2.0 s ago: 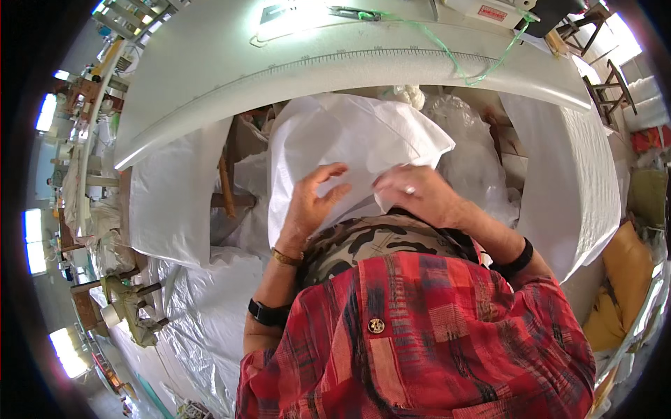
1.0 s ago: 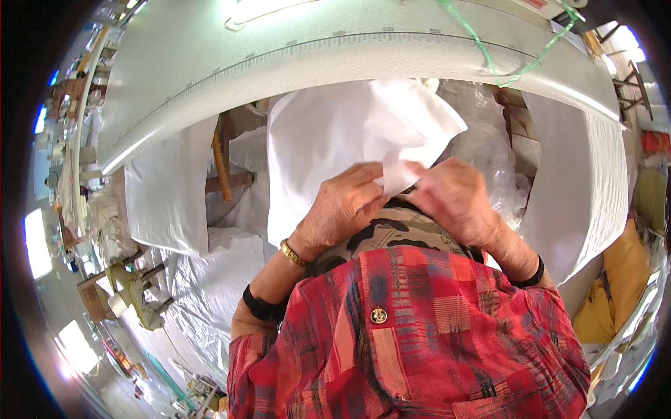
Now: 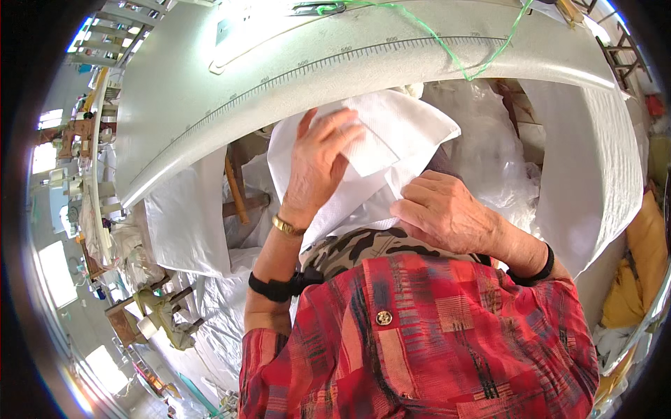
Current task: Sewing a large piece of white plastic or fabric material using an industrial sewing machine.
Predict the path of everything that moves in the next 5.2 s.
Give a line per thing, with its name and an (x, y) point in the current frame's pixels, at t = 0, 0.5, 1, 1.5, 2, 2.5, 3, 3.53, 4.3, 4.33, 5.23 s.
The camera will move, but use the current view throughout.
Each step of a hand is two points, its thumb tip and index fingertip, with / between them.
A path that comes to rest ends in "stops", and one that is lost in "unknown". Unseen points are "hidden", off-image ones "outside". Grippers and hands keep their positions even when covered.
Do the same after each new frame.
white woven plastic sack: (362, 157) (257, 154) (210, 220) (187, 323) (208, 222) (286, 169) (315, 179) (317, 192) (314, 182) stops
clear plastic liner bag: hidden hidden hidden hidden hidden hidden hidden hidden (496, 227) (495, 229) (494, 213)
left hand: (338, 147)/(361, 127) (57, 188)/(69, 176) unknown
right hand: (409, 225)/(413, 214) (455, 206)/(464, 199) (486, 157)/(480, 142) (229, 239)/(196, 162) (422, 202)/(441, 195) (453, 204)/(464, 212) (467, 179)/(459, 184) (491, 214)/(492, 214) (500, 206)/(507, 201) (500, 207)/(507, 202) (504, 191)/(499, 193)

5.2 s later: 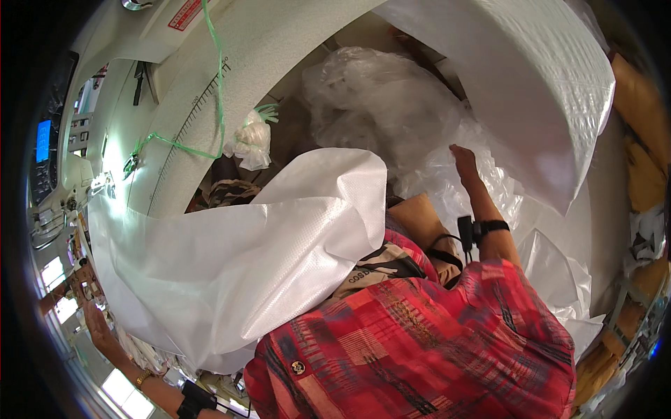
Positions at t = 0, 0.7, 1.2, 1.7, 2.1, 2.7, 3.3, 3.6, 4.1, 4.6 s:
clear plastic liner bag: (451, 173) hidden (93, 58) (112, 252) (70, 192) (125, 285) (180, 282) (190, 244) (190, 134) (210, 176)
left hand: (95, 313)/(89, 302) (95, 231)/(123, 188) unknown

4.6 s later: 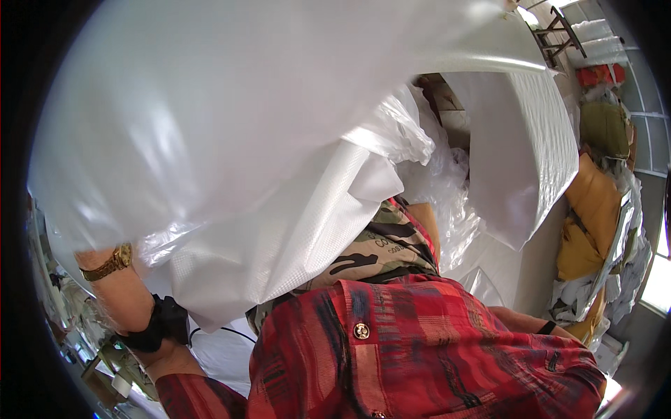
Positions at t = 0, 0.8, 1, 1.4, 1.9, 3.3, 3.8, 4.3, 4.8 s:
clear plastic liner bag: (210, 115) (129, 108) (114, 141) (135, 204) (85, 213) (128, 235) (65, 260) (122, 229) (130, 209)
right hand: (449, 312)/(447, 306) (372, 151)/(394, 88) (355, 146)/(367, 91) (392, 130)/(379, 114) (142, 167)/(85, 158) (287, 134)/(219, 104) (178, 262)/(141, 286) (242, 274)/(230, 271) (249, 310)/(231, 309)

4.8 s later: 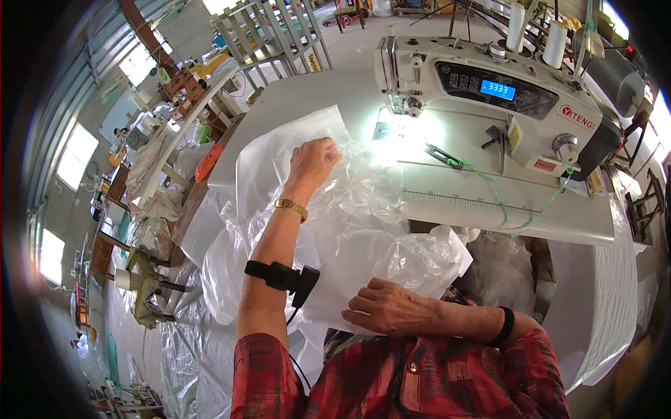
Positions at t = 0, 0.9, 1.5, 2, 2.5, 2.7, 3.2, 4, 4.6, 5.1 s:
clear plastic liner bag: (341, 215) (388, 226) (394, 242) (386, 236) (389, 225) (400, 230) (364, 211) (415, 250) (412, 226) (343, 210)
left hand: (339, 154)/(327, 147) (384, 280)/(385, 247) (389, 250)/(386, 248) (350, 188)/(346, 206) (379, 227)/(367, 229) (383, 217)/(380, 193) (439, 229)/(432, 222) (443, 232)/(427, 228) (377, 138)/(379, 145) (130, 45)/(130, 65)
right hand: (364, 320)/(353, 312) (470, 245)/(468, 245) (435, 283)/(442, 266) (437, 294)/(441, 243) (468, 211)/(453, 224) (468, 198)/(456, 217) (452, 211)/(442, 219) (447, 259)/(464, 232) (449, 256)/(476, 218) (483, 297)/(490, 275)

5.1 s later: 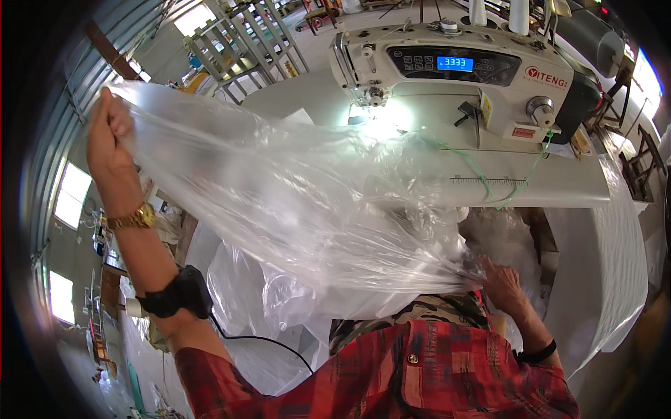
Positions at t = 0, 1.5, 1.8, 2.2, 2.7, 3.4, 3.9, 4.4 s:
white woven plastic sack: (335, 272) (323, 226) (322, 228) (319, 229) (315, 225) (360, 237) (387, 250) (385, 250)
clear plastic liner bag: (309, 204) (323, 229) (325, 230) (321, 232) (318, 229) (350, 242) (383, 261) (395, 263)
left hand: (104, 87)/(107, 104) (296, 114)/(289, 115) (294, 123)/(288, 123) (298, 136)/(295, 135) (282, 128)/(278, 127) (379, 134)/(369, 138) (423, 165)/(414, 169) (435, 163)/(425, 160)
right hand: (480, 276)/(484, 252) (364, 205)/(350, 187) (362, 213)/(345, 193) (361, 212)/(340, 192) (361, 210)/(342, 194) (404, 237)/(401, 243) (434, 189)/(433, 159) (432, 160)/(433, 174)

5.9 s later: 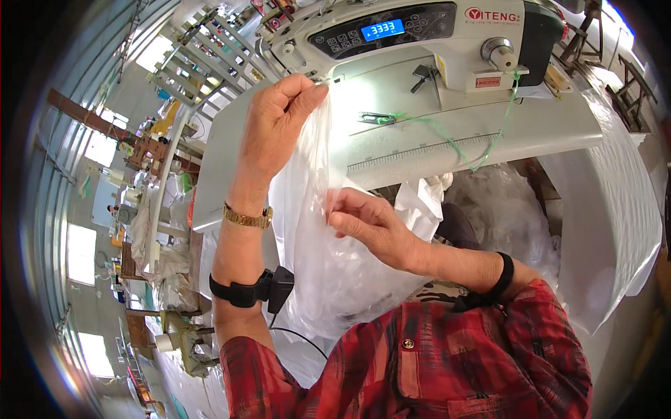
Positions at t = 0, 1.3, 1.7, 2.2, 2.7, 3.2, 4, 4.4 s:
white woven plastic sack: (341, 257) (341, 246) (342, 245) (343, 247) (358, 233) (358, 232) (348, 234) (343, 227)
clear plastic liner bag: (330, 267) (341, 252) (342, 250) (339, 252) (353, 234) (354, 233) (342, 234) (343, 232)
thread snips on green string: (377, 118) (377, 118) (377, 118) (377, 118) (377, 103) (388, 109) stops
left hand: (323, 91)/(311, 110) (315, 115)/(304, 138) (323, 124)/(325, 133) (327, 125)/(327, 142) (329, 120)/(321, 125) (329, 123)/(324, 123) (343, 151)/(334, 130) (342, 146)/(333, 126)
right hand: (331, 219)/(325, 213) (335, 159)/(359, 165) (351, 168)/(347, 132) (352, 176)/(335, 131) (372, 129)/(373, 121) (338, 139)/(338, 128) stops

